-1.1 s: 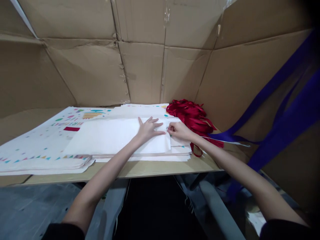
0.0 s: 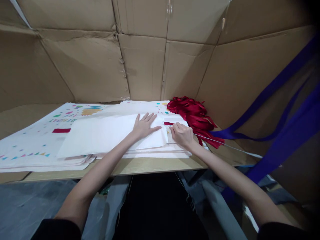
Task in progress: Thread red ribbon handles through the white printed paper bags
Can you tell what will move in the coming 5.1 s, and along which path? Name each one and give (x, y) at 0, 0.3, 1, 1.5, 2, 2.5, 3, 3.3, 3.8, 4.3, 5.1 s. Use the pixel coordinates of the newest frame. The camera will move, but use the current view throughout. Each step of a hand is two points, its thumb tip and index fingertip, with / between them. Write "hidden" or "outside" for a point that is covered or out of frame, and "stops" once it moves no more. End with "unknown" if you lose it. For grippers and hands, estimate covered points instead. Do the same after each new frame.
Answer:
long metal threading rod: (213, 141) (219, 139) (219, 140) (221, 141) (212, 132) (214, 130) (225, 144) (221, 150) (223, 152) (222, 139) (221, 147)
right hand: (172, 127)/(174, 130) (174, 126)/(177, 130) (176, 126)/(179, 129) (178, 126)/(182, 129) (165, 125)/(167, 124) (164, 125)/(165, 126) (169, 127)/(170, 126) (172, 128)/(171, 127) (172, 128)/(171, 127) (168, 127)/(167, 125) (169, 128)/(167, 125)

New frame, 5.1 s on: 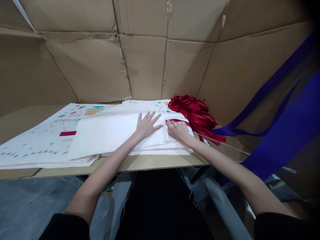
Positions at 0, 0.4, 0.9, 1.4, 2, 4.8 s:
long metal threading rod: (222, 143) (223, 144) (224, 145) (225, 149) (225, 125) (205, 124)
right hand: (171, 126)/(169, 123) (170, 125)/(169, 123) (173, 125)/(173, 125) (176, 124)/(174, 124) (183, 112)/(183, 114) unknown

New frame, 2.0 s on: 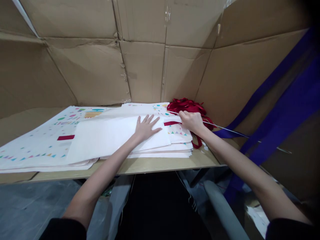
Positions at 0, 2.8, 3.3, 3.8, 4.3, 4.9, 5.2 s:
long metal threading rod: (222, 128) (203, 126) stops
red ribbon handle: (172, 123) (172, 123) (172, 123) (172, 123) (181, 122) (206, 118) (189, 117)

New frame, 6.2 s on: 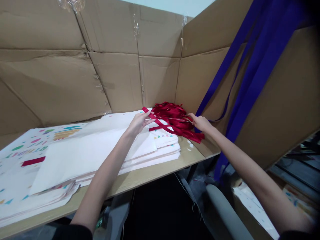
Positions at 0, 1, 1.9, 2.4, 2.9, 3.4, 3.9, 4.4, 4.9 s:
white paper bag: (94, 155) (94, 155) (94, 155) (94, 155) (94, 155) (94, 155) (94, 155) (102, 152) (98, 152)
long metal threading rod: (178, 119) (173, 99) (188, 117) (192, 118) (190, 119) (182, 138) (184, 137) (204, 114) (196, 116)
red ribbon handle: (166, 129) (164, 133) (158, 140) (158, 140) (157, 143) (156, 142) (161, 144) (169, 148) (168, 149)
left hand: (152, 111)/(152, 114) (152, 115)/(151, 115) (137, 119)/(138, 118) (139, 121)/(135, 115) (140, 121)/(139, 124) (140, 118)/(140, 120) (144, 115)/(144, 117) (143, 137)/(142, 129) (139, 137)/(138, 131)
right hand: (194, 123)/(189, 116) (159, 99)/(148, 97) (154, 114)/(149, 115) (156, 116)/(152, 118) (158, 119)/(153, 121) (151, 124)/(145, 125) (146, 120)/(146, 122) (159, 130)/(160, 131) (157, 131)/(158, 132)

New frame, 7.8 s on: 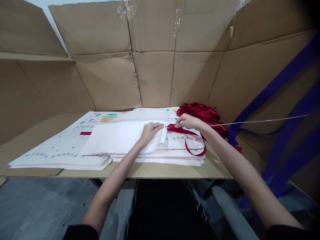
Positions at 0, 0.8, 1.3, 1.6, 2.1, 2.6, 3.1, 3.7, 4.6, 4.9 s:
long metal threading rod: (235, 123) (215, 125) (208, 127) (204, 126) (187, 131) (184, 128) (178, 128) hidden hidden hidden
red ribbon handle: (189, 135) (183, 140) (182, 142) (180, 140) (183, 140) (178, 136) (176, 136) (167, 131) (171, 133) (173, 132)
left hand: (163, 126)/(165, 127) (160, 137)/(160, 128) unknown
right hand: (176, 127)/(178, 129) (167, 130)/(167, 130) (167, 131)/(166, 131) (164, 127)/(163, 128) (193, 133)/(192, 135) (170, 128)/(168, 132) (187, 130)/(186, 130) (174, 130)/(169, 132) (173, 129)/(172, 133) (176, 130)/(173, 134)

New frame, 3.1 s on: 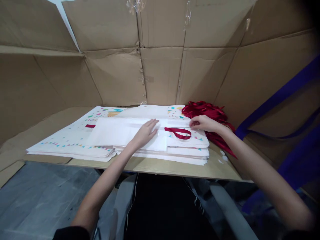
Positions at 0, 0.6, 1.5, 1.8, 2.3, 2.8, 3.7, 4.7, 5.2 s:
white paper bag: (128, 133) (126, 133) (131, 133) (135, 133) (157, 132) (158, 132) (157, 133) (153, 132) (153, 132)
long metal threading rod: (182, 126) hidden hidden hidden hidden (119, 122) (118, 122) (118, 123) hidden
red ribbon handle: (180, 134) (171, 128) (175, 130) (177, 130) (117, 126) (117, 126) (115, 127) (116, 126) (115, 124)
left hand: (159, 129)/(160, 121) (157, 132)/(157, 123) (163, 134)/(163, 123) (166, 134)/(166, 124) (170, 115)/(173, 106) (120, 124)/(121, 125) (117, 124)/(120, 123) (115, 126)/(115, 125) unknown
right hand: (191, 128)/(190, 128) (178, 127)/(173, 130) (178, 127)/(176, 130) (180, 128)/(176, 132) (182, 127)/(181, 122) stops

